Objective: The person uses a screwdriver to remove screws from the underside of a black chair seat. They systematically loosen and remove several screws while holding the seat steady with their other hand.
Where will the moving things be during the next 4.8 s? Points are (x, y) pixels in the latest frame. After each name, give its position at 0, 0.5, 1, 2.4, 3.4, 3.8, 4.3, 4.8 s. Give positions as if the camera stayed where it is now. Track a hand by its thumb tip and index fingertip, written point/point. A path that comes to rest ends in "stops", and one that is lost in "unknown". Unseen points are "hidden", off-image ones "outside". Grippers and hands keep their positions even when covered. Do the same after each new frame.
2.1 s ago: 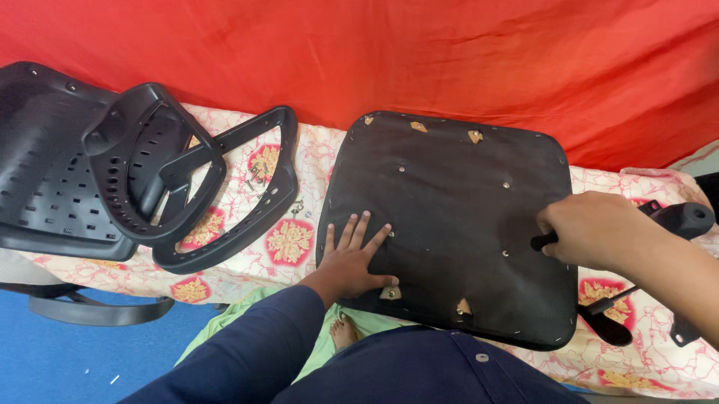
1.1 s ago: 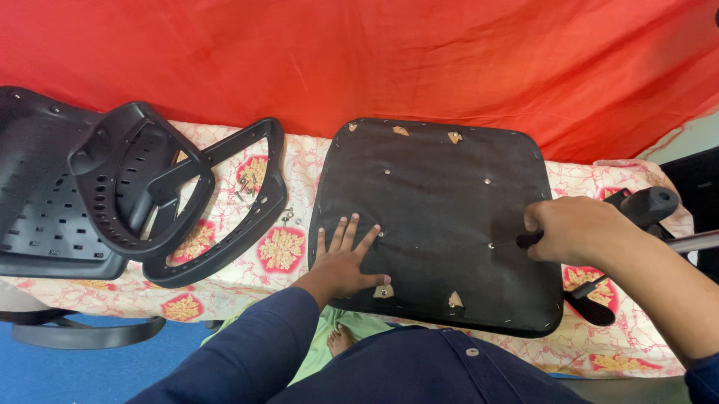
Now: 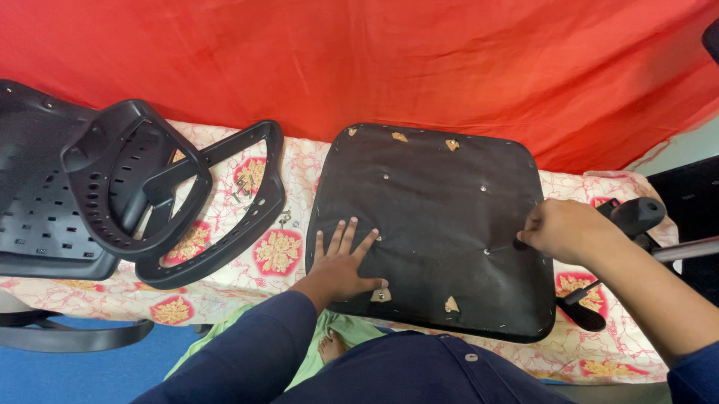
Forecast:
black-handled screwdriver: (520, 242) (495, 247) (405, 229) (387, 205) (398, 205) (399, 202) (410, 202) (395, 205)
left hand: (386, 287)/(374, 231) (391, 290)/(382, 235) (391, 290)/(377, 237) (372, 165)/(397, 172) (428, 163)/(418, 187) (413, 155)/(419, 187) (425, 166)/(420, 193) (394, 153)/(403, 193)
right hand: (520, 239)/(533, 239) (491, 260)/(502, 240) (411, 224)/(414, 222) (370, 166)/(375, 152) (475, 264)/(495, 233) stops

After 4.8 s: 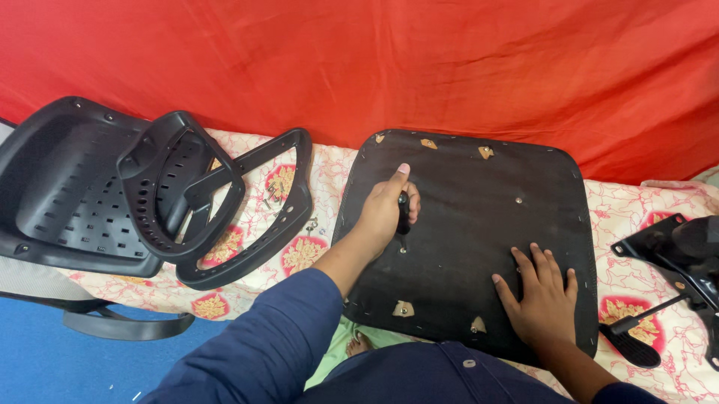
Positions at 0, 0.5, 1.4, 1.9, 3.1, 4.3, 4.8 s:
left hand: (403, 166)/(411, 206) (425, 178)/(414, 194) (391, 181)/(402, 213) (398, 184)/(407, 217) (407, 183)/(412, 204) (403, 191)/(414, 227) (408, 187)/(408, 217)

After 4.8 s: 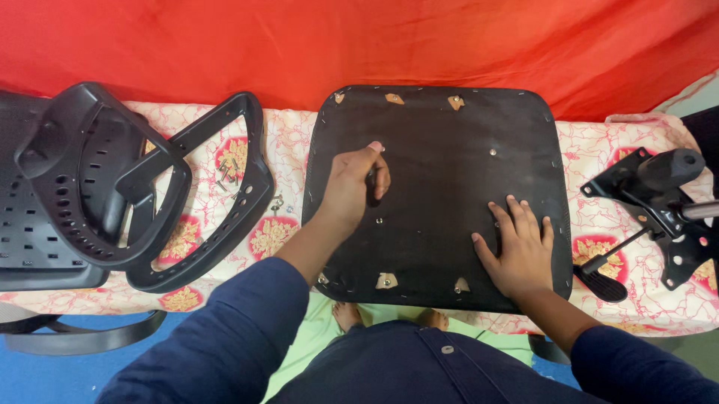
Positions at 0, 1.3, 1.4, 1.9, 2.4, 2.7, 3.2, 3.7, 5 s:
black-handled screwdriver: (372, 191) (371, 105) (373, 108) (387, 102) (384, 104) (397, 112) (398, 107) (400, 103) (398, 99)
left hand: (375, 143)/(378, 179) (360, 38)/(366, 85) (364, 37)/(369, 83) (393, 48)/(388, 77) (392, 40)/(390, 81) (424, 64)/(408, 109) (384, 38)/(394, 79) (410, 59)/(404, 99) (395, 61)/(403, 97)

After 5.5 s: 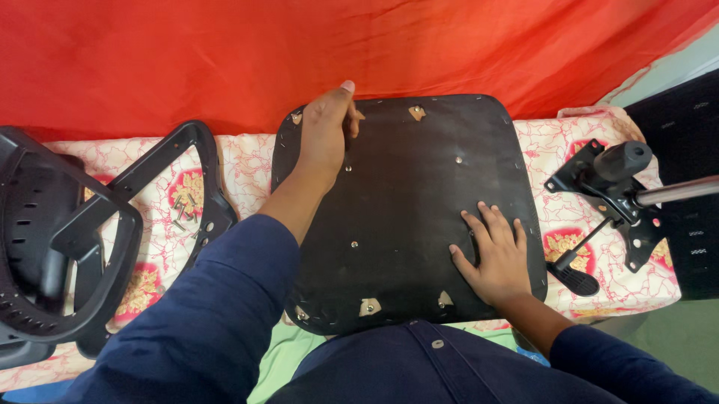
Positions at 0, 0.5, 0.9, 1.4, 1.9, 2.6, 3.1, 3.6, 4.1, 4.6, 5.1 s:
black-handled screwdriver: (346, 130) (349, 136) (367, 130) (336, 133) (333, 133) (323, 134) (335, 130) (348, 127) (349, 125) (299, 172) (275, 251)
left hand: (347, 81)/(350, 119) (337, 97)/(355, 131) (365, 84)/(372, 127) (338, 93)/(339, 130) (316, 74)/(328, 109) (307, 84)/(313, 111) (328, 81)/(329, 102) (338, 81)/(351, 114) (340, 81)/(350, 115) (309, 126)/(293, 134) (289, 212)/(282, 221)

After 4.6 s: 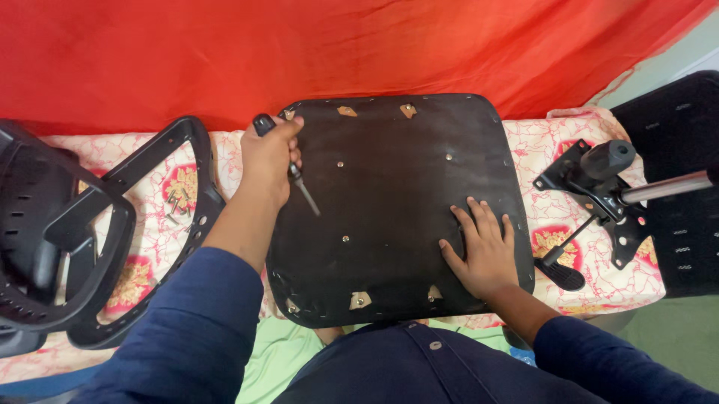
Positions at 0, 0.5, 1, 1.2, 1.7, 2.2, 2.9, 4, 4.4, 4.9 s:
black-handled screwdriver: (290, 166) (266, 246) (262, 255) (265, 255) (253, 281) (269, 246) (352, 191) (405, 92) (416, 86) (431, 85)
black square chair seat: (399, 206) (399, 206) (397, 208) (400, 209) (396, 222) (400, 234) (390, 233) stops
left hand: (301, 121)/(284, 128) (281, 207)/(273, 217) (288, 219)/(281, 220) (290, 222)/(283, 214) (278, 242)/(272, 232) (289, 252)/(271, 244) (353, 127)/(354, 152) (399, 33)/(400, 67) (419, 28)/(414, 66) (441, 36)/(430, 69)
right hand: (443, 245)/(456, 207) (440, 244)/(454, 208) (491, 213)/(506, 203) (491, 211)/(499, 208) (511, 223)/(515, 219) (502, 244)/(527, 231) (439, 218)/(453, 178) (434, 218)/(447, 172) stops

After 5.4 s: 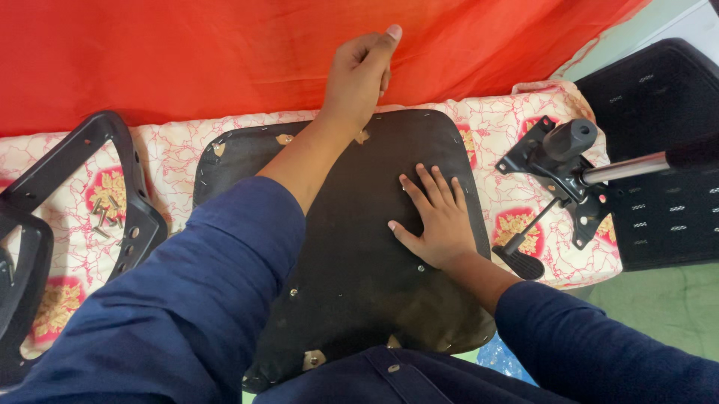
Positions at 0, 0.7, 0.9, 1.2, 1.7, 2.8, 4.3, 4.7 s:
black-handled screwdriver: (380, 90) (402, 121) (400, 113) (402, 110) (402, 115) (387, 107) (354, 79) (338, 90)
left hand: (391, 32)/(375, 75) (411, 125)/(380, 104) (314, 154)/(281, 137) (288, 175)/(258, 145) (286, 175)/(259, 147) (284, 174)/(258, 147) (281, 172)/(253, 145) (280, 174)/(252, 146)
right hand: (393, 226)/(405, 176) (396, 127)/(400, 107) (407, 109)/(421, 102) (409, 100)/(422, 100) (407, 104)/(421, 104) (389, 114)/(397, 92) (374, 26)/(351, 46) (335, 47)/(343, 56)

